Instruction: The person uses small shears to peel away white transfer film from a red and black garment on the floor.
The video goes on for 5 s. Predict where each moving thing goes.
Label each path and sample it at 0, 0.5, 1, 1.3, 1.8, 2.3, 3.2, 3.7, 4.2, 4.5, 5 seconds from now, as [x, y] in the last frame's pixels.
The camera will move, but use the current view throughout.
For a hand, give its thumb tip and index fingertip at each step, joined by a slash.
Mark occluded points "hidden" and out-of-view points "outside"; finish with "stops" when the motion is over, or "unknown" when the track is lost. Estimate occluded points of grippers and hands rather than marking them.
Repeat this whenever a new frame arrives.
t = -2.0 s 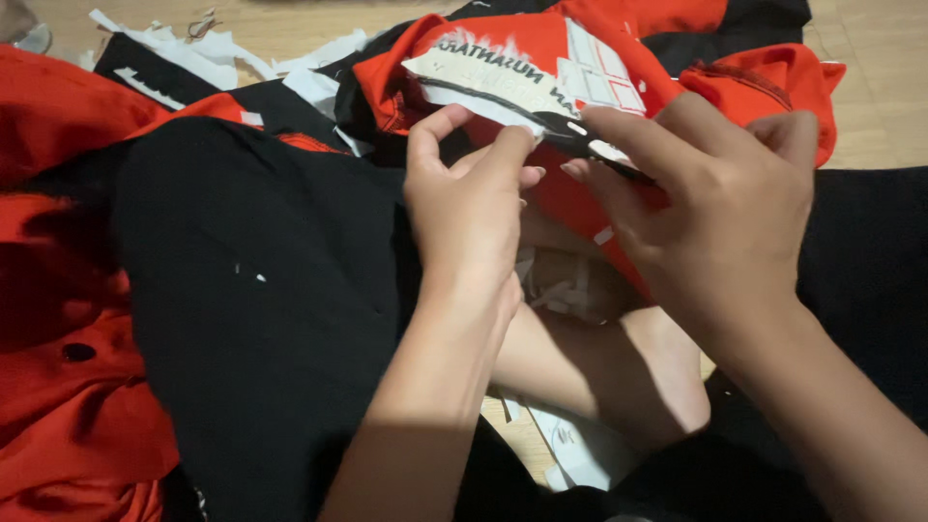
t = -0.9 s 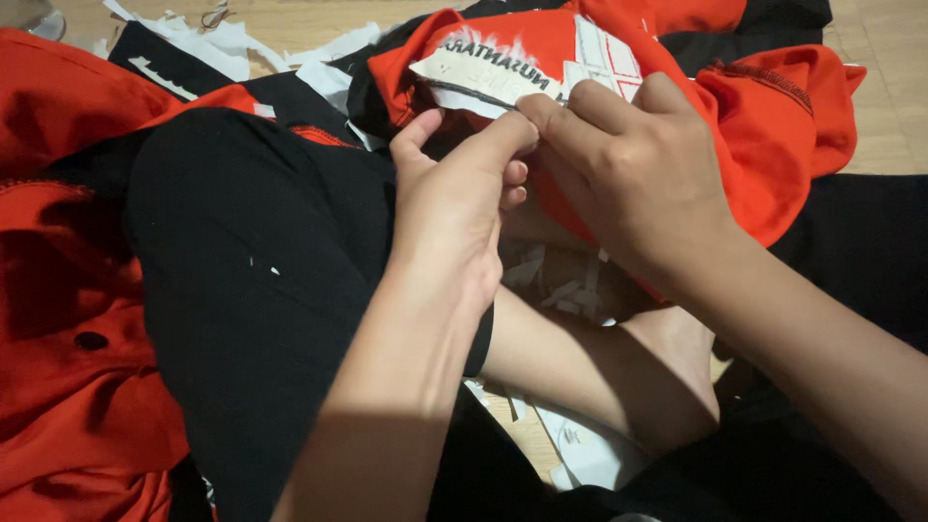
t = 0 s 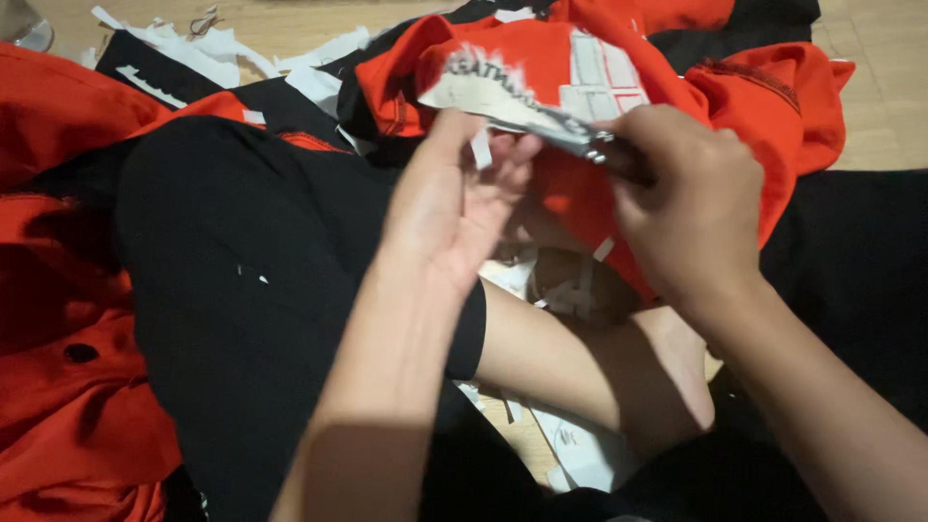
small black thread shears: [583, 139] [617, 139] [644, 134] [592, 120] [578, 128] [607, 173] [561, 110] [554, 114] [510, 105] [505, 105] [501, 102]
red and black garment with white logo: [609, 87] [609, 83] [616, 77] [608, 68] [608, 70] [614, 84] [594, 64] [595, 68] [594, 80] [597, 76] [591, 70]
left hand: [487, 113]/[500, 107] [530, 160]/[532, 173] [507, 117]/[511, 150] [489, 113]/[469, 116] [446, 97]/[451, 90] [460, 66]/[448, 87] [479, 109]/[438, 70] [477, 100]/[435, 68] [464, 101]/[441, 72] [477, 104]/[443, 75] [483, 100]/[442, 70]
right hand: [635, 165]/[615, 153] [633, 175]/[626, 165] [662, 170]/[639, 140] [567, 156]/[589, 80] [546, 181]/[579, 102] [619, 206]/[603, 148] [566, 129]/[559, 74] [552, 135]/[551, 75] [519, 142]/[525, 78] [521, 141]/[521, 78] [527, 132]/[509, 85]

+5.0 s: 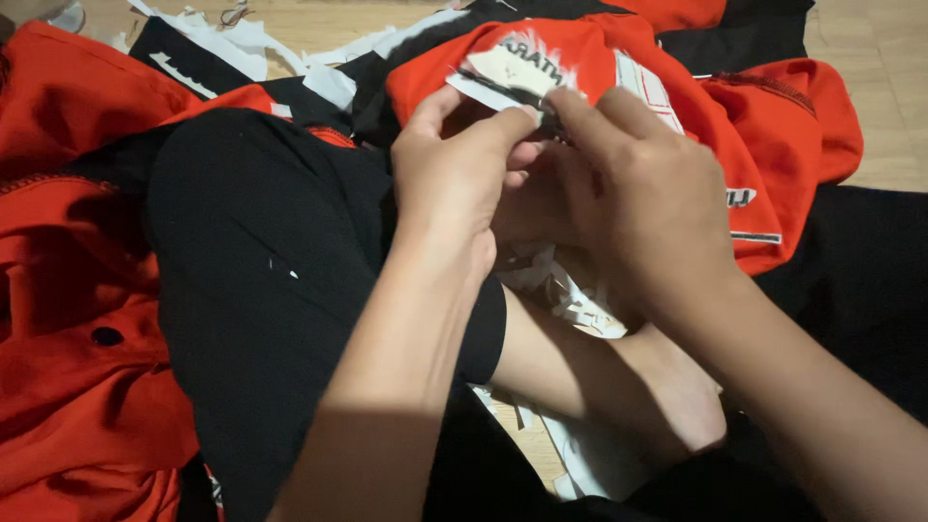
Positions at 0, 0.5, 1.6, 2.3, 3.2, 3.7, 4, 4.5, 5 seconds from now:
small black thread shears: [545, 116] [538, 113] [482, 78] [485, 77] [481, 88] [499, 104] [489, 100] [486, 105] [468, 114]
red and black garment with white logo: [638, 90] [638, 86] [668, 115] [667, 110] [662, 114] [659, 115] [655, 113] [648, 114] [636, 118]
left hand: [529, 112]/[486, 80] [531, 104]/[472, 80] [536, 115]/[511, 77] [457, 116]/[475, 117] [458, 128]/[465, 133] [468, 72]/[471, 122] [453, 72]/[439, 134] [450, 85]/[444, 132] [432, 90]/[427, 143]
right hand: [569, 146]/[554, 99] [566, 126]/[548, 119] [511, 183]/[509, 95] [502, 99]/[527, 102] [512, 107]/[541, 122] [499, 124]/[519, 128] [503, 130]/[521, 124] [489, 114]/[506, 127] [462, 120]/[465, 99]

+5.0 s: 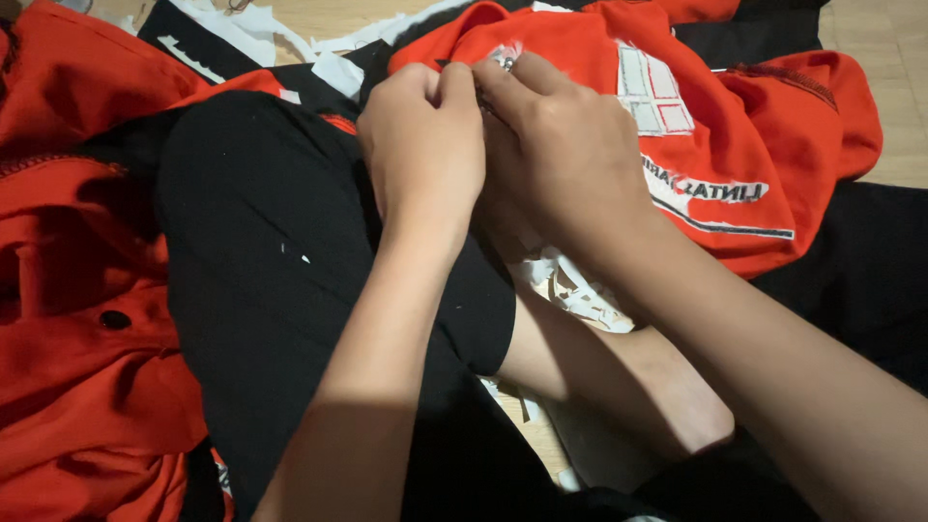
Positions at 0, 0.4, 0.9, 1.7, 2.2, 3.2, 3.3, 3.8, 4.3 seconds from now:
small black thread shears: [483, 101] [473, 105] [465, 119] [483, 119] [498, 129] [528, 130] [518, 137] [539, 131] [514, 120]
left hand: [446, 76]/[440, 131] [446, 84]/[448, 141] [446, 109]/[439, 123] [458, 107]/[470, 124] [461, 107]/[481, 137] [449, 112]/[456, 134] [449, 118]/[459, 131] [478, 79]/[482, 87] [466, 83]/[471, 88]
right hand: [476, 108]/[479, 86] [473, 126]/[471, 69] [481, 151]/[472, 95] [497, 155]/[482, 94] [491, 148]/[488, 90] [534, 144]/[534, 105] [503, 152]/[523, 121] [541, 153]/[553, 106] [536, 139]/[529, 91]

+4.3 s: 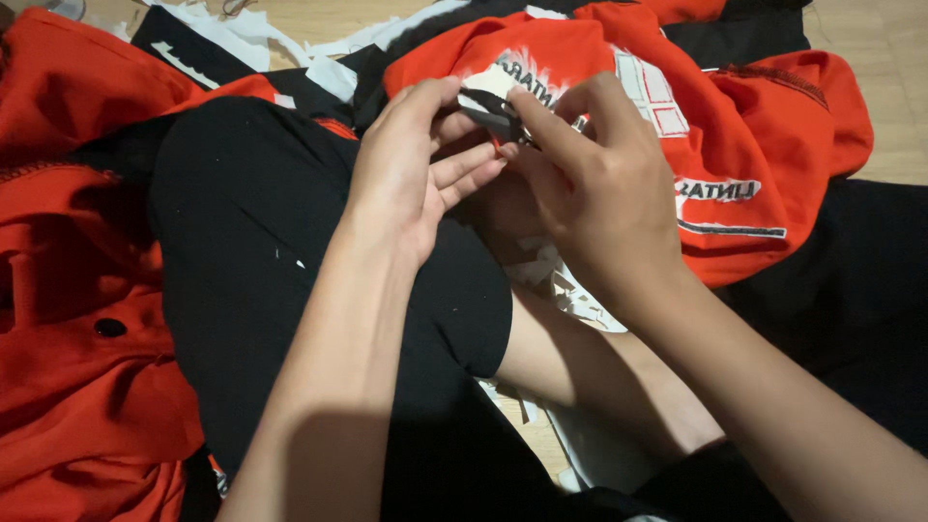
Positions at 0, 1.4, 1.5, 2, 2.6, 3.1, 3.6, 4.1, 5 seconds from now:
small black thread shears: [505, 122] [575, 75] [636, 90] [714, 142] [508, 114] [548, 155] [816, 171] [562, 156] [822, 172]
red and black garment with white logo: [645, 109] [629, 106] [618, 114] [662, 123] [677, 132] [653, 127] [634, 134] [622, 99] [639, 132]
left hand: [456, 85]/[461, 90] [487, 102]/[436, 110] [471, 113]/[458, 69] [485, 91]/[487, 85] [457, 137]/[430, 116] [448, 99]/[461, 117] [425, 65]/[454, 78] [474, 113]/[481, 128] [665, 238]/[657, 188]
right hand: [527, 140]/[518, 93] [581, 94]/[579, 48] [636, 93]/[639, 55] [720, 157]/[717, 131] [496, 126]/[499, 116] [532, 133]/[556, 139] [755, 166]/[774, 170] [533, 159]/[562, 159] [739, 192]/[715, 217]

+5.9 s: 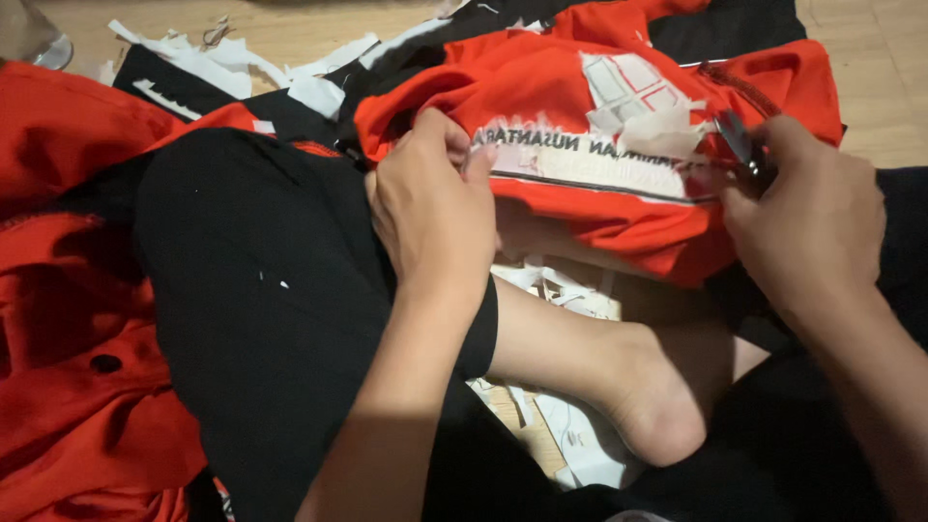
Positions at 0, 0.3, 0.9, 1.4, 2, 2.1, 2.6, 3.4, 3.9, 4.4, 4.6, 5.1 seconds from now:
small black thread shears: [745, 151] [798, 117] [825, 149] [859, 190] [752, 243] [755, 239] [781, 262] [771, 240] [731, 197] [744, 238] [743, 244] [738, 276]
red and black garment with white logo: [616, 130] [628, 124] [604, 138] [643, 127] [626, 127] [624, 125] [625, 108] [644, 178] [591, 161] [582, 141] stops
left hand: [487, 149]/[465, 157] [511, 174]/[487, 184] [738, 221]/[698, 267] [731, 215]/[719, 210] [691, 241]/[665, 220] [698, 241]/[659, 209] [753, 216]/[718, 221] [630, 98]/[624, 71] [504, 80]/[481, 104] [684, 221]/[670, 217] [640, 227]/[655, 225] [647, 238]/[647, 241]
right hand: [720, 178]/[750, 148] [764, 131]/[778, 141] outside [729, 196]/[766, 164] [710, 234]/[727, 220] [707, 233]/[730, 222] [765, 284]/[762, 262] [707, 229]/[733, 269] [675, 208]/[674, 206] [684, 235]/[686, 249] [686, 247]/[681, 234] [687, 257]/[692, 217]

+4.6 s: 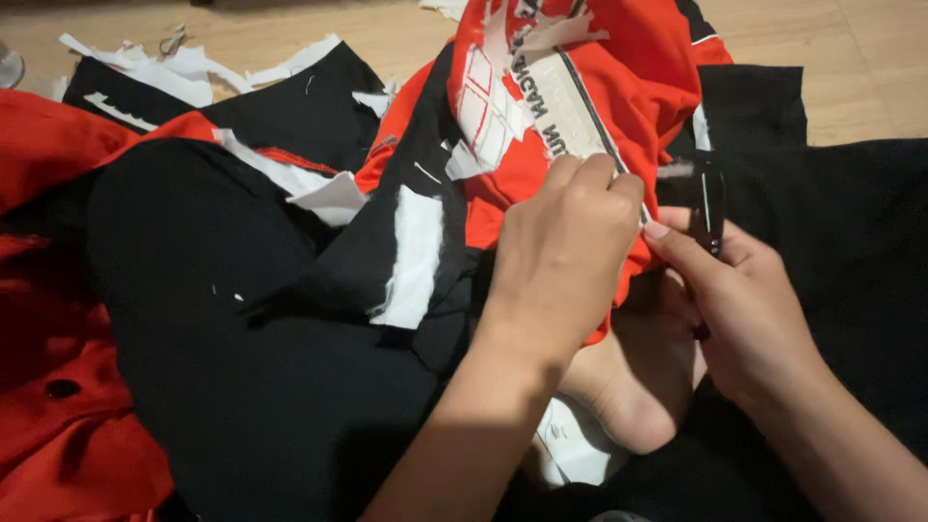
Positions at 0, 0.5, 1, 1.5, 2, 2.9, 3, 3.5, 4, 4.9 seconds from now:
small black thread shears: [706, 225] [702, 258] [717, 259] [712, 272] [700, 266] [679, 254] [691, 231] [723, 171] [732, 172] [713, 282]
red and black garment with white logo: [536, 138] [539, 136] [546, 132] [548, 128] [546, 128] [554, 121] [562, 133] [694, 148] [668, 199] [625, 170]
left hand: [604, 214]/[618, 211] [611, 225]/[612, 228] [622, 229]/[625, 237] [636, 235]/[638, 233] [651, 204]/[646, 232] [619, 224]/[593, 234] [636, 211]/[611, 224] [660, 166]/[645, 170] [715, 108]/[673, 133] [653, 292]/[639, 287]
right hand: [650, 232]/[646, 219] [650, 242]/[655, 201] [681, 259]/[689, 210] [675, 256]/[684, 204] [666, 294]/[666, 230] [627, 228]/[640, 255] [639, 212]/[640, 232] [685, 155]/[683, 186] [720, 63]/[710, 91] [680, 281]/[681, 292]

